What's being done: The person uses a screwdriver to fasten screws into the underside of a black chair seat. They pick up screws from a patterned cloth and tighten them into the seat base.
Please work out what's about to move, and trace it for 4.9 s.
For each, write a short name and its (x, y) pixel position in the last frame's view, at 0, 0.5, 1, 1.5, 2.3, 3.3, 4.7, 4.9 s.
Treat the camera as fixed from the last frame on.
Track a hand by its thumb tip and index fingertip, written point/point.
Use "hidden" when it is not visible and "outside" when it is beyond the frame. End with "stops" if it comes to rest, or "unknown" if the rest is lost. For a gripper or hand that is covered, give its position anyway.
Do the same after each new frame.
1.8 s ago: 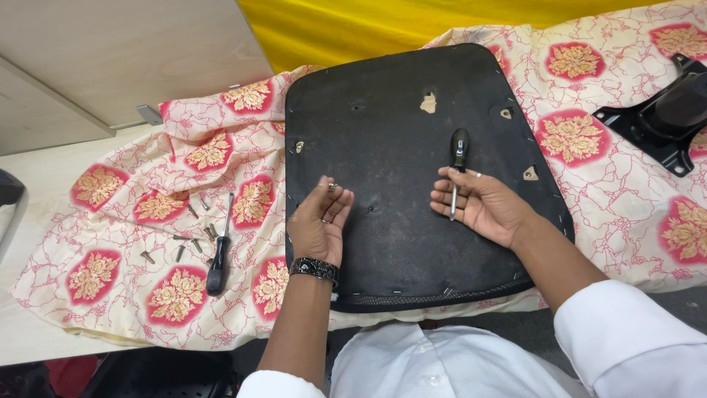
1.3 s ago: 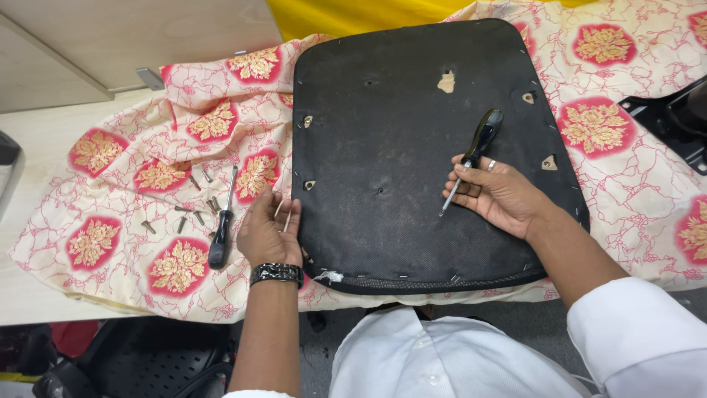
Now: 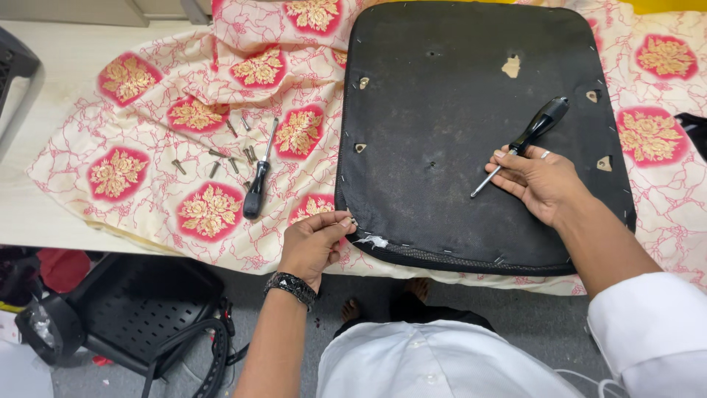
large black-handled screwdriver: (524, 140) (475, 175) (405, 152) (372, 165) (379, 176) (369, 160) (376, 163) (376, 171)
left hand: (348, 223)/(350, 217) (348, 219)/(351, 214) (361, 228)/(354, 220) (363, 220)/(358, 212) (366, 222)/(359, 212) stops
right hand: (502, 153)/(502, 153) (448, 193)/(451, 189) (366, 181)/(382, 161) (342, 195)/(361, 177) (351, 202)/(368, 184) (350, 201)/(357, 191) (353, 207)/(358, 198) (349, 210)/(358, 203)

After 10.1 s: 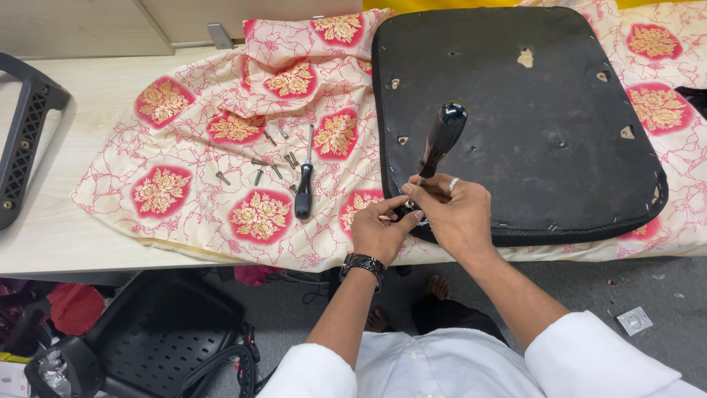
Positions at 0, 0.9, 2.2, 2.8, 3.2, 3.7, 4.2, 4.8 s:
large black-handled screwdriver: (434, 154) (435, 152) (416, 164) (433, 161) (437, 159) (434, 156) (432, 157) (424, 157)
left hand: (420, 217)/(406, 199) (417, 202)/(408, 199) (411, 206)/(404, 203) (415, 198)/(407, 201) (426, 195)/(413, 193) (419, 205)/(411, 200) (421, 209)/(413, 200) (424, 208)/(415, 201)
right hand: (410, 188)/(415, 185) (409, 189)/(415, 183) (420, 196)/(414, 184) (422, 191)/(416, 183) (425, 190)/(422, 186) (418, 192)/(419, 188) stops

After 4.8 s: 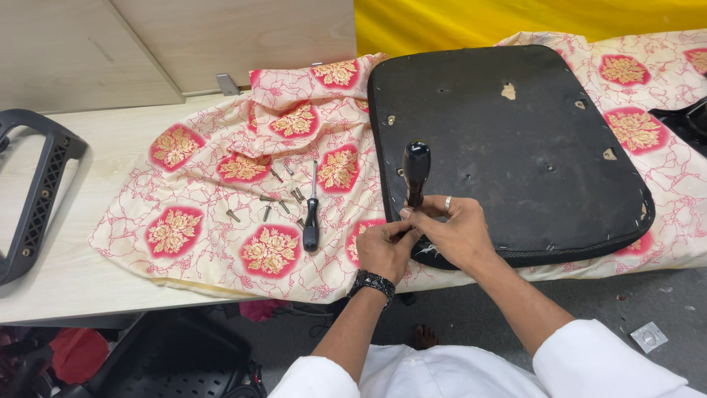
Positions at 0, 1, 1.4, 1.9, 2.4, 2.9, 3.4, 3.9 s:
large black-handled screwdriver: (415, 181) (417, 184) (425, 183) (426, 182) (426, 181) (426, 176) (427, 193) (430, 185)

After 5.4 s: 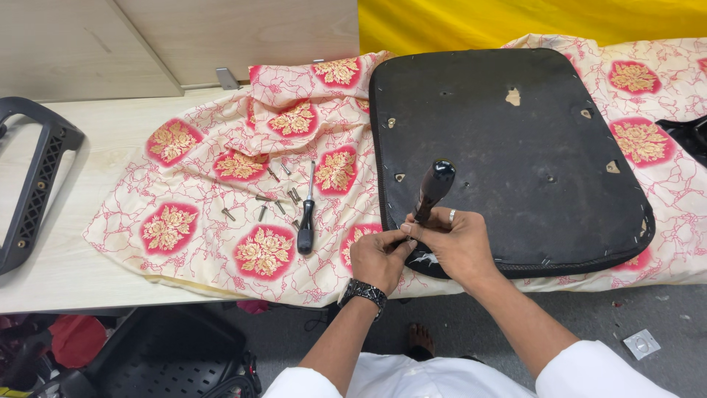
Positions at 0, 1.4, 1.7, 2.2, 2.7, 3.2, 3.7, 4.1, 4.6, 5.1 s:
large black-handled screwdriver: (430, 197) (414, 193) (418, 192) (413, 195) (415, 201) (408, 199) (406, 197) (419, 193) (421, 191) (412, 195)

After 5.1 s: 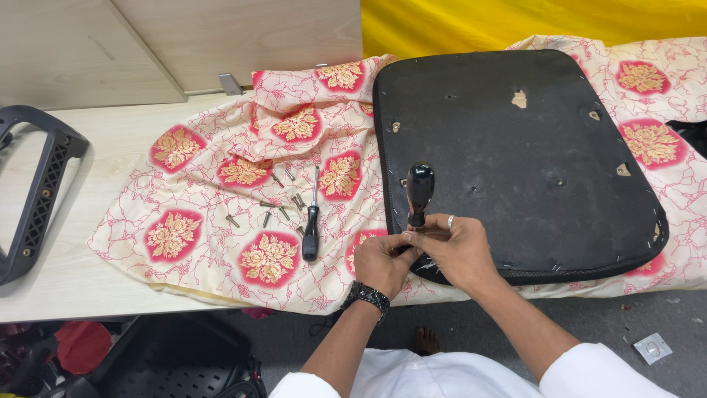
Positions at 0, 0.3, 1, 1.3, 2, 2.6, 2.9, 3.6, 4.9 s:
right hand: (410, 236)/(412, 231) (410, 237)/(411, 229) (412, 240)/(416, 234) (411, 239)/(412, 231) (412, 241)/(415, 236) (412, 236)/(412, 230) (410, 237)/(412, 229) (414, 233)/(413, 226) (409, 237)/(412, 217)

